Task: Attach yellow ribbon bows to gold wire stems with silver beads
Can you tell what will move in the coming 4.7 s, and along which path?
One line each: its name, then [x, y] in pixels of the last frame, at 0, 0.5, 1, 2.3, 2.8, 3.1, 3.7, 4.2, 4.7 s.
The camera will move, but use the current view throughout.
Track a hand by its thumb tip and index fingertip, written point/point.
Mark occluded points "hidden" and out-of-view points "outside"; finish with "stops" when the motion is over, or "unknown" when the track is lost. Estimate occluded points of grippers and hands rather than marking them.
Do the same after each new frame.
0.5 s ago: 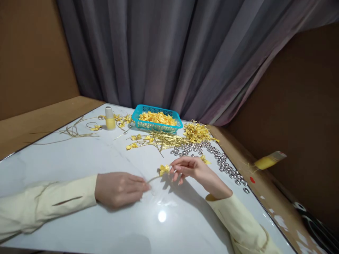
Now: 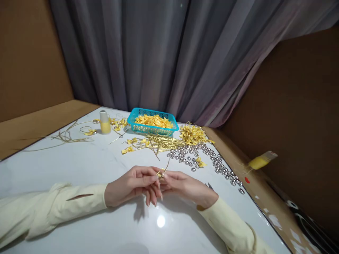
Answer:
gold wire stem: [163, 171] [162, 173] [161, 179] [159, 178] [159, 182] stops
left hand: [160, 177]/[158, 186] [159, 180]/[156, 189] [158, 181]/[156, 191] [159, 181]/[160, 187] [159, 180]/[158, 189] [157, 177]/[159, 190] [157, 181]/[157, 193] [155, 180]/[155, 191] [158, 178]/[159, 191]
right hand: [163, 175]/[147, 175] [166, 166]/[159, 169] [170, 176]/[158, 165] [167, 178]/[156, 170] [164, 183]/[156, 175] [165, 183]/[157, 175] [165, 184]/[158, 179] [168, 181]/[158, 176] [168, 181]/[158, 174]

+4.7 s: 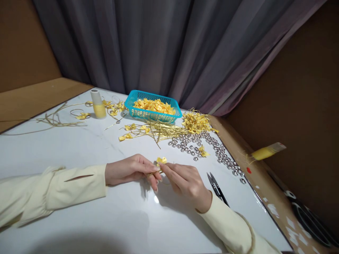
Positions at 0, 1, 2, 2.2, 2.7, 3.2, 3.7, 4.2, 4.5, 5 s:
gold wire stem: [159, 171] [159, 173] [162, 175] [162, 180] [160, 190] [160, 193] [160, 193] [160, 192] [159, 193] [160, 187]
left hand: [159, 169]/[161, 182] [159, 168]/[157, 178] [161, 173]/[159, 184] [161, 179]/[157, 192] [161, 190]/[157, 206] [160, 194]/[155, 211] [160, 194]/[156, 209] [160, 192]/[160, 207] [159, 193]/[158, 208] [162, 189]/[157, 202]
right hand: [170, 172]/[159, 165] [168, 171]/[160, 170] [163, 177]/[164, 174] [166, 188]/[163, 181] [162, 191]/[162, 192] [161, 200]/[159, 199] [160, 198]/[158, 198] [161, 198]/[158, 197] [160, 197]/[158, 197] [159, 190]/[157, 193]

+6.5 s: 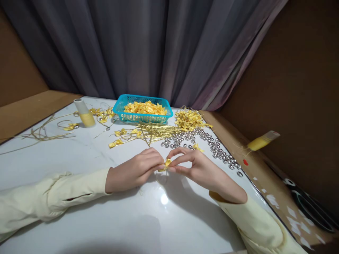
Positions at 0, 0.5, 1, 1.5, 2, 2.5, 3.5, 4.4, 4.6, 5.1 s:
yellow ribbon bow: [167, 164] [167, 164] [166, 163] [165, 162] [165, 163] [164, 163] [164, 165] [159, 165] [160, 162] [162, 158]
left hand: [163, 166]/[163, 174] [164, 163]/[162, 173] [165, 166]/[164, 171] [163, 163]/[163, 170] [165, 159]/[161, 168] [164, 164]/[162, 172] [162, 165]/[160, 173] [164, 159]/[158, 171] stops
right hand: [170, 168]/[167, 172] [170, 166]/[167, 170] [169, 165]/[167, 171] [171, 163]/[168, 168] [173, 163]/[170, 169] [172, 165]/[168, 171] [178, 166]/[171, 169] [171, 164]/[161, 167] [169, 162]/[163, 164] [162, 165]/[163, 166]

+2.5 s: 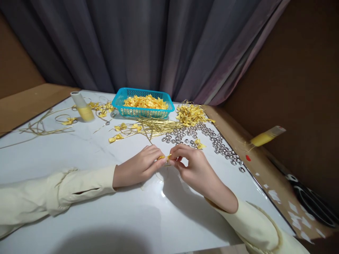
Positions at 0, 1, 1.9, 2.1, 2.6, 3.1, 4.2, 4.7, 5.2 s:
yellow ribbon bow: [166, 158] [166, 161] [161, 160] [162, 158] [164, 154] [164, 152] [162, 166] [163, 167] [162, 170]
left hand: [166, 160]/[163, 167] [164, 161]/[162, 169] [165, 155]/[159, 166] [165, 154]/[161, 165] [163, 155]/[162, 165] [164, 154]/[163, 163] [166, 162]/[161, 173] [167, 164]/[161, 176] [166, 165]/[159, 177]
right hand: [174, 161]/[170, 166] [180, 161]/[173, 165] [173, 160]/[163, 162] [171, 157]/[165, 160] [164, 160]/[164, 162] [168, 157]/[166, 161] [195, 132]/[194, 127] [173, 162]/[171, 152] [172, 169]/[168, 168]

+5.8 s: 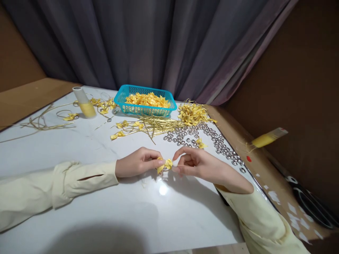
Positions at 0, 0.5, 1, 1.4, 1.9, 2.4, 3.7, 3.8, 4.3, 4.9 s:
yellow ribbon bow: [165, 166] [165, 169] [168, 167] [169, 165] [164, 153] [163, 152] [164, 153] [164, 153] [160, 147] [161, 146]
left hand: [169, 162]/[162, 174] [166, 166]/[162, 177] [164, 168]/[165, 176] [165, 166]/[166, 173] [163, 150]/[163, 161] [163, 149]/[163, 159] [163, 153]/[164, 161] [162, 152]/[163, 161] [161, 144]/[160, 155] [162, 143]/[160, 154]
right hand: [174, 169]/[175, 165] [167, 166]/[176, 171] [171, 170]/[175, 172] [170, 172]/[173, 174] [174, 155]/[170, 159] [171, 154]/[169, 153] [165, 157]/[168, 160] [165, 161]/[169, 164] [183, 172]/[194, 180] [152, 179]/[145, 179]

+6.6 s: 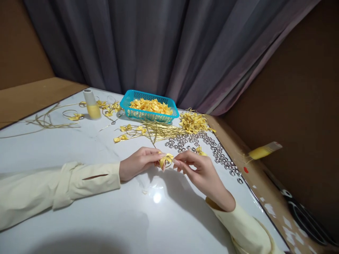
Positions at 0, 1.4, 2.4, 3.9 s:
yellow ribbon bow: [166, 160] [167, 170] [166, 175] [167, 177]
left hand: [168, 155]/[165, 168] [169, 165]/[163, 178] [167, 171]/[159, 183] [166, 173]/[159, 184]
right hand: [175, 161]/[174, 165] [175, 170]/[177, 175] [172, 172]/[178, 176] [170, 174]/[170, 179]

